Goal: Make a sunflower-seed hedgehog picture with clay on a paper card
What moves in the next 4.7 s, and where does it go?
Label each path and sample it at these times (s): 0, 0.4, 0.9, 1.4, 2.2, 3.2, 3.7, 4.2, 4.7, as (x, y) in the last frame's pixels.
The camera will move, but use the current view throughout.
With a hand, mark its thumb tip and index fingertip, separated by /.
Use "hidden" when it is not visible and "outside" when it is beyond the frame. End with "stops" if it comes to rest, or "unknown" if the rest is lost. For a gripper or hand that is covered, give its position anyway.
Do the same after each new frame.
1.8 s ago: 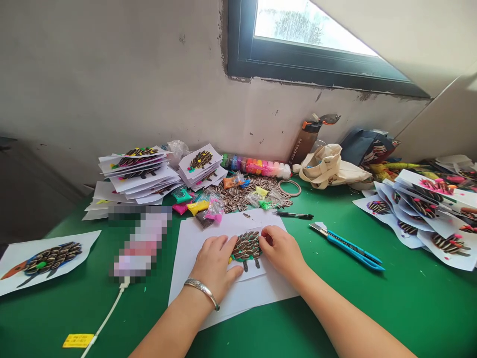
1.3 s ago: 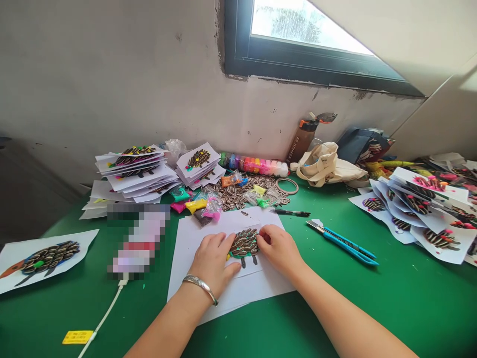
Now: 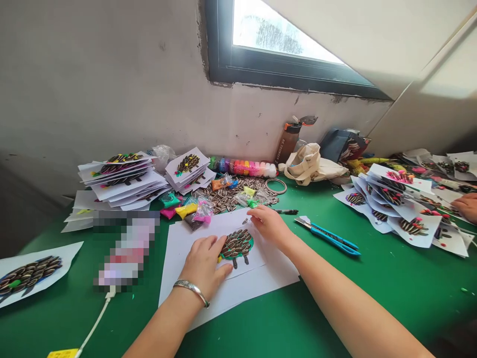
striped sunflower seed: (245, 221) (249, 214) (255, 239) (253, 239) (253, 239) hidden hidden hidden hidden
left hand: (225, 263)/(225, 238) (225, 263)/(226, 238) (227, 263)/(226, 237) (227, 263)/(226, 238) (226, 264)/(226, 238) (229, 267)/(227, 240) (231, 269)/(227, 242) (230, 269)/(227, 242) (220, 249)/(220, 233)
right hand: (255, 218)/(248, 218) (255, 218)/(250, 219) (261, 238)/(255, 242) (259, 236)/(254, 238) (259, 240)/(253, 242) (258, 238)/(255, 242) (258, 234)/(254, 237) (258, 234)/(254, 237) (263, 227)/(258, 225)

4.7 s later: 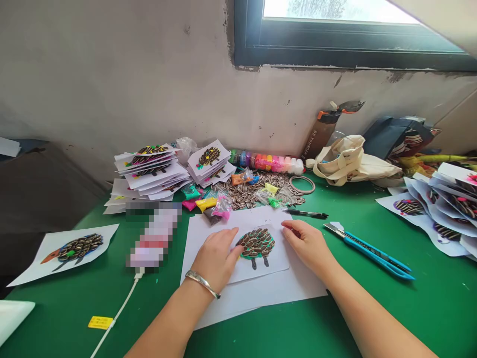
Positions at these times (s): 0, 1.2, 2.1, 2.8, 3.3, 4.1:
paper card with seed hedgehog on green clay: (256, 248) (252, 251) (239, 289) stops
left hand: (238, 246)/(239, 229) (224, 237)/(232, 230) (227, 239)/(233, 235) (219, 227)/(226, 225) (222, 229)/(230, 228) (225, 232)/(233, 231)
right hand: (286, 229)/(280, 225) (279, 231)/(275, 235) (197, 190)/(202, 192) (223, 187)/(222, 189) (202, 197)/(201, 191) (267, 190)/(263, 183)

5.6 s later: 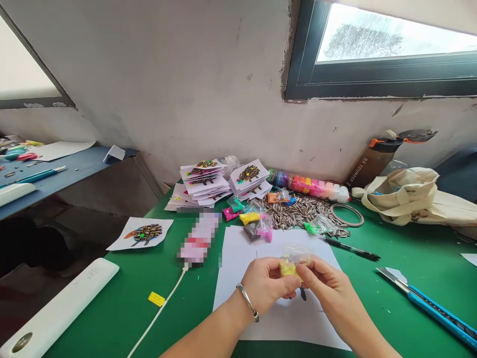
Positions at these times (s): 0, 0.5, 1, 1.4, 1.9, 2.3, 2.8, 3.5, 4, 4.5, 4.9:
small bag of pale yellow clay: (291, 266) (290, 265) (291, 266) (293, 268) (294, 269) (294, 269) (294, 272) (303, 281) (307, 286) (308, 292) (304, 295)
left hand: (306, 278)/(301, 281) (298, 277)/(294, 282) (296, 275)/(295, 281) (296, 273)/(296, 287) (300, 276)/(301, 287) (298, 274)/(298, 289) (293, 270)/(294, 286) (298, 276)/(299, 280) (302, 279)/(305, 280) (300, 278)/(293, 291) (302, 283)/(297, 295)
right hand: (300, 267)/(296, 279) (296, 277)/(288, 280) (295, 273)/(289, 274) (297, 275)/(294, 285) (299, 277)/(287, 274) (297, 280)/(287, 276) (297, 273)/(291, 277) (303, 275)/(310, 288) (301, 279)/(307, 285) (319, 279)/(304, 267) (322, 282)/(307, 281)

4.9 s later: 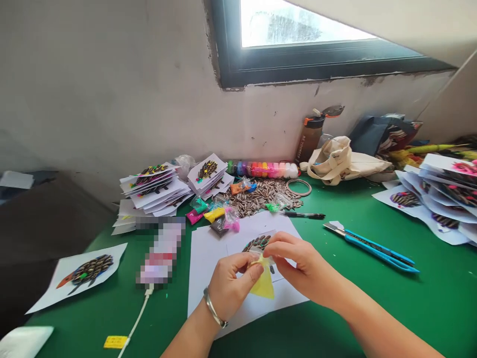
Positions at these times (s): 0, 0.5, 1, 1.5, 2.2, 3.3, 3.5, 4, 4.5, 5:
small bag of pale yellow clay: (261, 277) (257, 279) (257, 281) (255, 283) (253, 283) (250, 276) (251, 273) (248, 266) (227, 241) (226, 242)
tiny piece of pale yellow clay: hidden hidden hidden hidden hidden hidden hidden (267, 250) (272, 237) (281, 225)
left hand: (262, 265)/(261, 277) (261, 263)/(260, 281) (261, 264)/(261, 280) (262, 264)/(264, 276) (261, 263)/(262, 275) (262, 263)/(259, 276) (261, 260)/(257, 274) (256, 252)/(254, 265) (230, 232)/(233, 237) (229, 233)/(231, 239)
right hand: (278, 258)/(264, 263) (269, 260)/(266, 259) (265, 262)/(264, 264) (265, 268)/(269, 270) (265, 268)/(268, 275) (268, 266)/(271, 271) (267, 263)/(274, 268) (269, 251)/(272, 254) (273, 236)/(272, 229) (280, 224)/(282, 234)

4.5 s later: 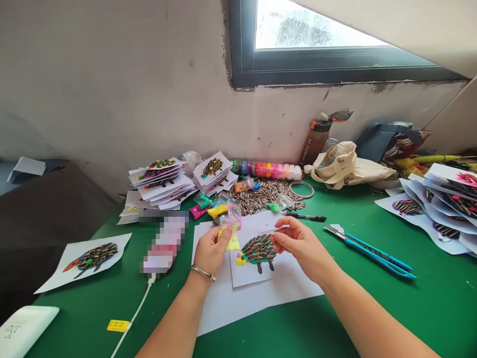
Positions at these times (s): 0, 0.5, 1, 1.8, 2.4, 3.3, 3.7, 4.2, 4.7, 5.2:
small bag of pale yellow clay: (230, 236) (227, 239) (224, 228) stops
tiny piece of pale yellow clay: (273, 235) (282, 224) (275, 231) (269, 244) (262, 245) stops
left hand: (233, 228)/(235, 233) (231, 229)/(232, 235) (225, 222)/(222, 218) (276, 251)/(277, 241) (266, 242)/(266, 246) (266, 244)/(266, 255) (265, 242)/(266, 254) (268, 246)/(264, 251) (268, 246)/(263, 250) (265, 245)/(263, 244)
right hand: (274, 234)/(273, 228) (282, 222)/(283, 232) (275, 229)/(276, 237) (269, 235)/(270, 248) (265, 251)/(257, 245) (267, 251)/(260, 253) (268, 250)/(259, 246) (269, 249)/(261, 251) stops

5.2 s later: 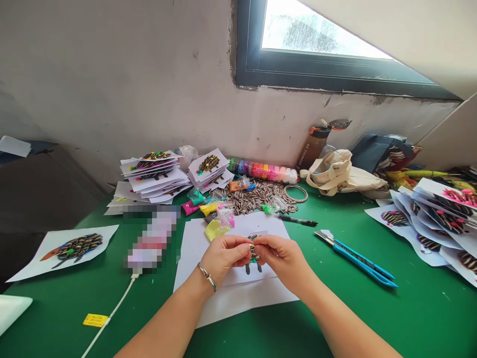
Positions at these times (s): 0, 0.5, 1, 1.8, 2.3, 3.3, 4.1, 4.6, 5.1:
tiny piece of pale yellow clay: (252, 247) (252, 244) (263, 238) (262, 234) (260, 237) (252, 238) (250, 239) stops
left hand: (255, 246)/(253, 245) (256, 245)/(248, 250) (247, 235)/(241, 245) (244, 235)/(240, 240) (237, 228)/(237, 237) stops
right hand: (258, 247)/(252, 252) (258, 247)/(253, 248) (264, 238)/(270, 244) (266, 236)/(261, 237) (263, 238)/(259, 243) (260, 241)/(251, 241) (263, 245)/(248, 240) stops

